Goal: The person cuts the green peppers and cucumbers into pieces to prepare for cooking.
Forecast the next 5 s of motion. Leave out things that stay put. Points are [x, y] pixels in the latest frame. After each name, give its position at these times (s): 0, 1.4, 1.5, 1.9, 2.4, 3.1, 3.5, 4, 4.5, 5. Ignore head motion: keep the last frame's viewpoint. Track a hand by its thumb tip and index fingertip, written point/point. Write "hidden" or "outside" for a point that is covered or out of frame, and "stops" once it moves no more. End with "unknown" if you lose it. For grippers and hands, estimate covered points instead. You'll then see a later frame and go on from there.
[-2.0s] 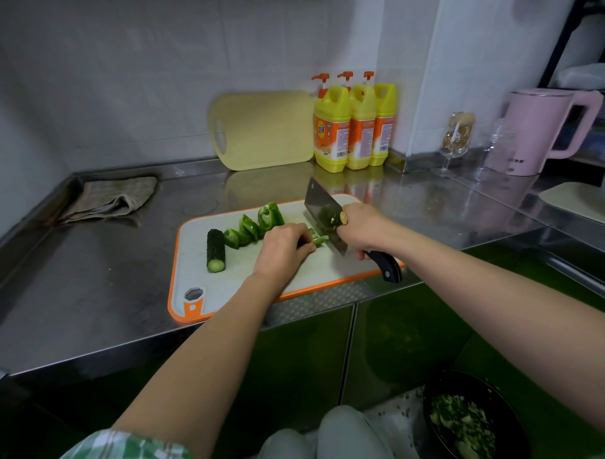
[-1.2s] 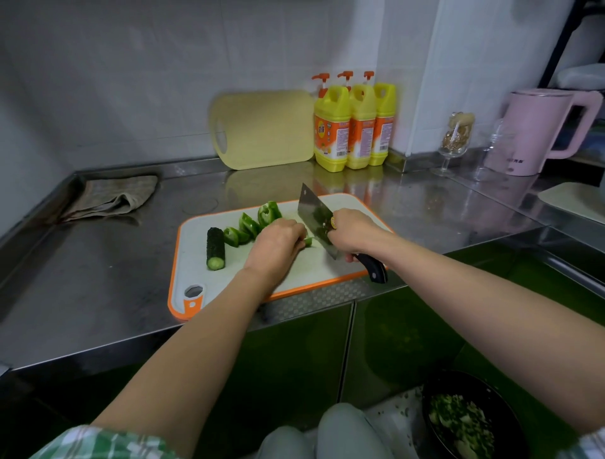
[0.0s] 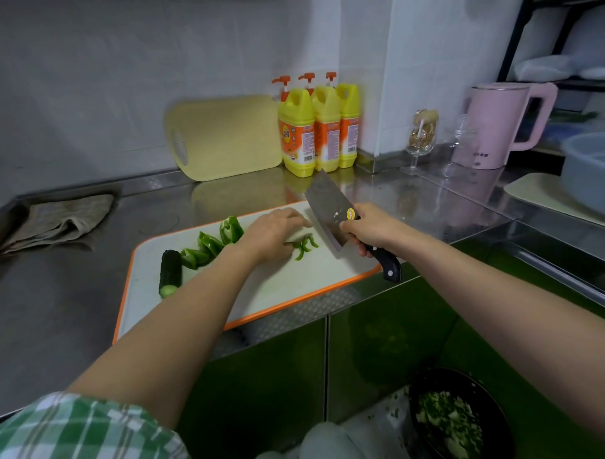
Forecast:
cleaver with black handle: [339, 216] [326, 230] [326, 230] [323, 219] [316, 221] [315, 226] [312, 226] [309, 231] [311, 233] [314, 227]
left hand: [289, 245]/[307, 223] [309, 245]/[301, 240] [308, 244]/[306, 242] [307, 245]/[302, 238] [306, 245]/[303, 243] [302, 247]/[299, 244] [300, 249]/[301, 245] [298, 249]/[301, 246] [294, 249]/[293, 247] [300, 245]/[294, 247]
right hand: [348, 225]/[348, 230] [350, 242]/[345, 247] [350, 244]/[344, 248] [340, 228]/[337, 232] [334, 231]/[330, 233] [337, 234]/[332, 239] [328, 239]/[325, 241] [330, 255]/[325, 253] [332, 250]/[328, 254] [334, 238]/[330, 242]

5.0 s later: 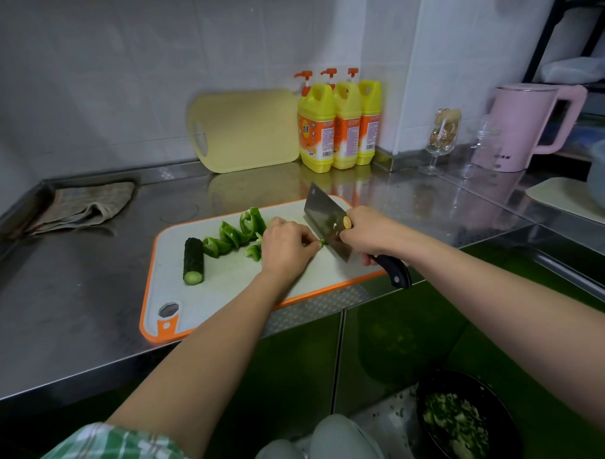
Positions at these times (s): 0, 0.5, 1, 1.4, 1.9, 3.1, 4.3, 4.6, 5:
cleaver with black handle: [336, 221] [333, 217] [333, 226] [336, 218] [331, 218] [328, 230] [340, 204] [349, 207] [362, 203]
bunch of thin green pepper strips: [321, 242] [316, 242] [317, 246] [321, 242] [320, 243] [319, 246] [324, 240] [324, 240] [333, 238]
left hand: [319, 239]/[314, 241] [321, 241]/[313, 225] [307, 244]/[306, 243] [311, 241]/[308, 240] [311, 237]/[309, 239] [311, 238]/[309, 240] [309, 236]/[307, 231] [314, 227]/[306, 216] [316, 227]/[317, 229]
right hand: [355, 233]/[351, 237] [347, 227]/[345, 229] [353, 244]/[349, 250] [355, 229]/[352, 235] [348, 229]/[346, 235] [349, 240]/[345, 250] [346, 216]/[344, 221] [355, 218]/[354, 222] [367, 212]/[367, 215]

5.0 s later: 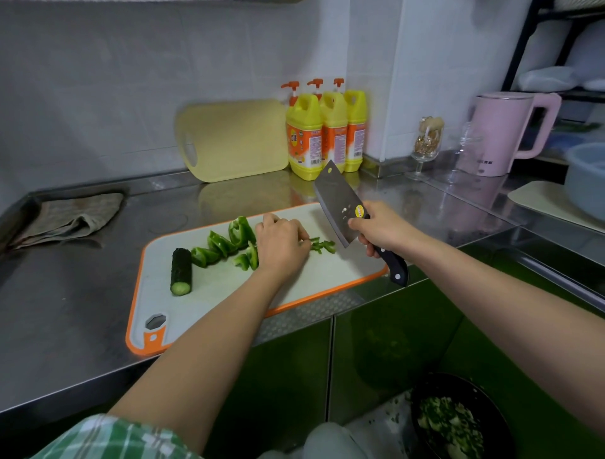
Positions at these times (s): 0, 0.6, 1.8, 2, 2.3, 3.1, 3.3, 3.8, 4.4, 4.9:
cleaver with black handle: [348, 210] [360, 208] [342, 234] [335, 237] [337, 229] [329, 235] [329, 234] [316, 236] stops
bunch of thin green pepper strips: [320, 245] [334, 247] [293, 231] [305, 240] [303, 248] [304, 246] [306, 246] [305, 250] stops
left hand: [304, 234]/[305, 236] [335, 244]/[332, 239] [288, 225]/[287, 232] [301, 229]/[299, 234] [311, 248]/[300, 235] [302, 242]/[296, 241] [300, 241]/[300, 240] [298, 243]/[301, 242] [299, 245]/[294, 233] [290, 244]/[291, 231]
right hand: [353, 219]/[352, 222] [364, 219]/[365, 224] [355, 245]/[351, 252] [347, 248]/[346, 253] [350, 240]/[348, 244] [345, 242]/[345, 245] [346, 242]/[345, 246] [336, 256]/[332, 254] stops

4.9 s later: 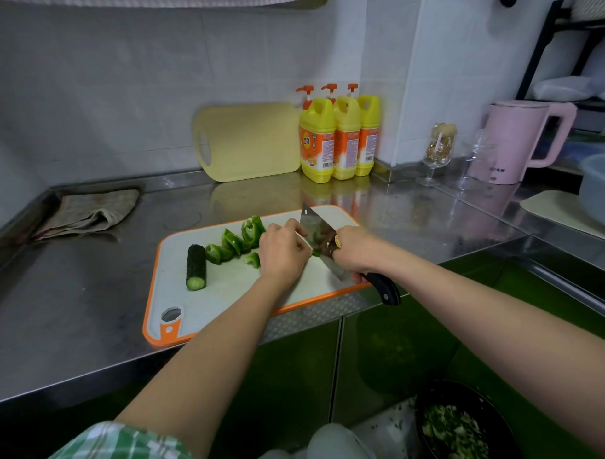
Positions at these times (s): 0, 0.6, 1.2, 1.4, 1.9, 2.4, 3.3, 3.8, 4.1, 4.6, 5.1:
cleaver with black handle: [327, 238] [325, 239] [332, 236] [329, 239] [329, 243] [335, 240] [313, 238] [300, 239] [293, 233] [357, 199] [357, 209]
bunch of thin green pepper strips: [316, 253] [311, 252] [316, 250] [317, 254] hidden hidden [328, 237] [334, 232] [335, 242] [335, 242] [342, 240]
left hand: [301, 245]/[303, 232] [304, 243]/[303, 246] [309, 240]/[305, 243] [309, 241]/[305, 243] [299, 238]/[296, 230] [301, 241]/[298, 234] [296, 227]/[309, 234] [276, 223]/[289, 234] [270, 215]/[283, 230] [306, 240]/[326, 227] [314, 236]/[315, 234]
right hand: [346, 257]/[341, 259] [347, 258]/[341, 260] [350, 246]/[348, 252] [346, 249]/[344, 252] [347, 254]/[344, 261] [352, 249]/[351, 253] [333, 224]/[319, 209] [320, 232]/[327, 218] [320, 210]/[317, 211] [366, 221]/[368, 219] [366, 223]/[369, 228]

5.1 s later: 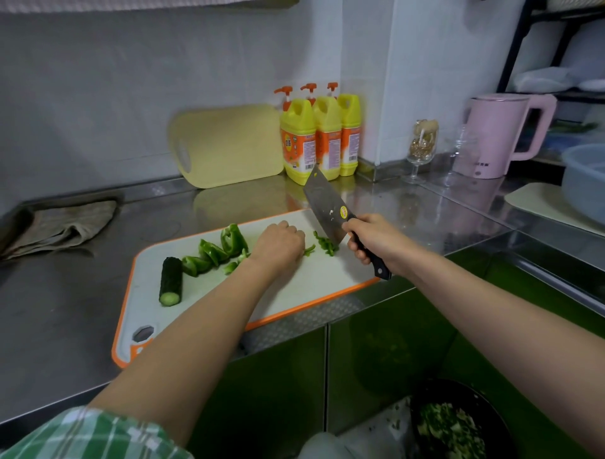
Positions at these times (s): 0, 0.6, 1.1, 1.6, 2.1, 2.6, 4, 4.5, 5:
cleaver with black handle: [336, 213] [345, 212] [350, 215] [350, 213] [351, 214] [329, 232] [312, 243] [309, 241] [306, 242]
bunch of thin green pepper strips: [323, 245] [328, 243] [330, 246] [331, 245] [330, 245] [311, 250] [304, 260] stops
left hand: [295, 242]/[297, 239] [322, 245]/[329, 234] [328, 247]/[334, 238] [316, 240]/[314, 240] [328, 227]/[323, 227] [301, 244]/[294, 238] [297, 256]/[295, 256] stops
right hand: [345, 227]/[348, 232] [355, 226]/[354, 233] [359, 229]/[360, 235] [360, 227]/[359, 233] [360, 227]/[358, 233] [341, 241]/[338, 247] [327, 254]/[327, 258] [324, 250]/[325, 255] [321, 252]/[323, 256]

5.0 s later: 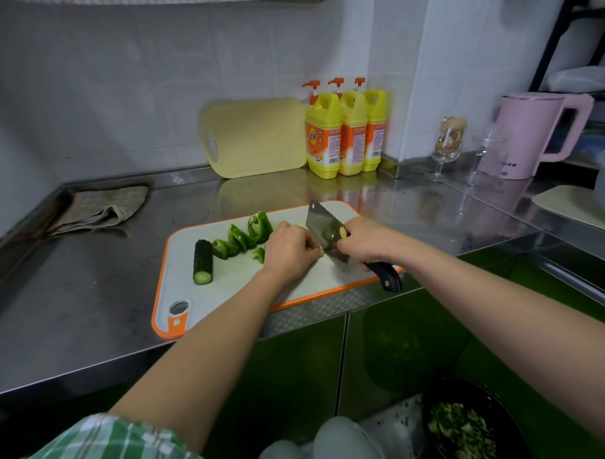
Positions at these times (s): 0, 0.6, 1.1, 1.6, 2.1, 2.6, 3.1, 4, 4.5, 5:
cleaver with black handle: [333, 231] [329, 232] [326, 232] [327, 232] [337, 221] [330, 232] [338, 217] [333, 231] [340, 226] [344, 228]
flat green pepper piece: hidden hidden hidden hidden hidden hidden hidden [285, 248] [305, 246] [323, 245]
left hand: [322, 248]/[316, 247] [311, 250]/[315, 250] [313, 248]/[313, 249] [318, 249]/[312, 248] [317, 244]/[315, 246] [314, 247]/[315, 247] [305, 234]/[307, 223] [287, 249]/[279, 234] [299, 229]/[297, 235] [317, 235]/[321, 233]
right hand: [346, 241]/[348, 246] [342, 244]/[344, 248] [339, 243]/[342, 249] [340, 242]/[343, 247] [347, 230]/[350, 235] [343, 243]/[345, 246] [346, 228]/[348, 234] [346, 242]/[348, 247] [351, 237]/[355, 244] [352, 240]/[354, 244]

